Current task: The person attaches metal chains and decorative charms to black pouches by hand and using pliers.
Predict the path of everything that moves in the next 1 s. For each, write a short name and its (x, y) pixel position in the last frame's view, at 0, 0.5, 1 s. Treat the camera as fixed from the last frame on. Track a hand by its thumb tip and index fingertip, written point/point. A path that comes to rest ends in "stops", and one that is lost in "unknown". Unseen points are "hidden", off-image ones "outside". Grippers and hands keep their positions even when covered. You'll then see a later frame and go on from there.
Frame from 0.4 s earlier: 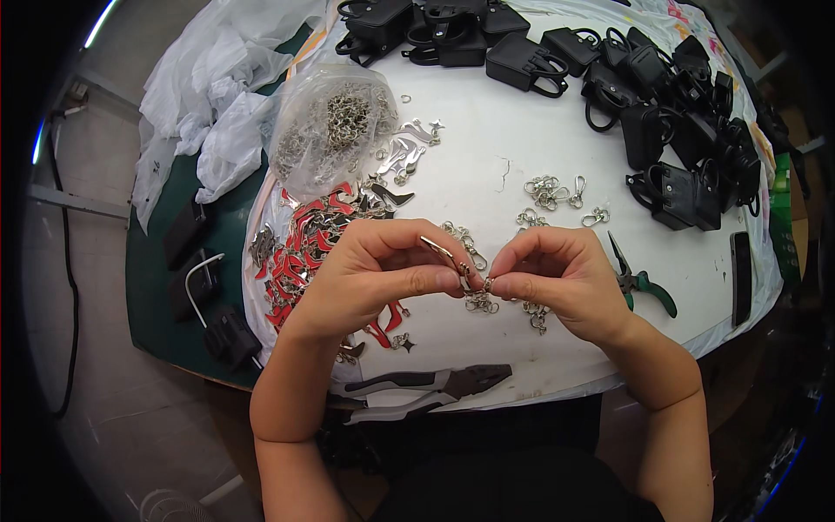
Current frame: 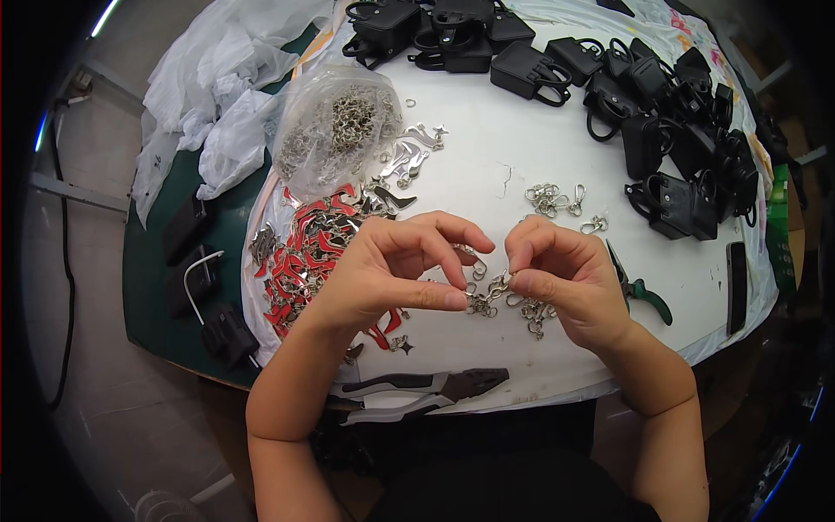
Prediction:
metal shoe charm with chain and clasp: (496, 290) (505, 288) (713, 199)
left hand: (457, 309)/(455, 276) (483, 308)/(496, 289) (628, 212)/(644, 188)
right hand: (510, 283)/(507, 274) (516, 273)/(515, 268) (726, 176)/(720, 173)

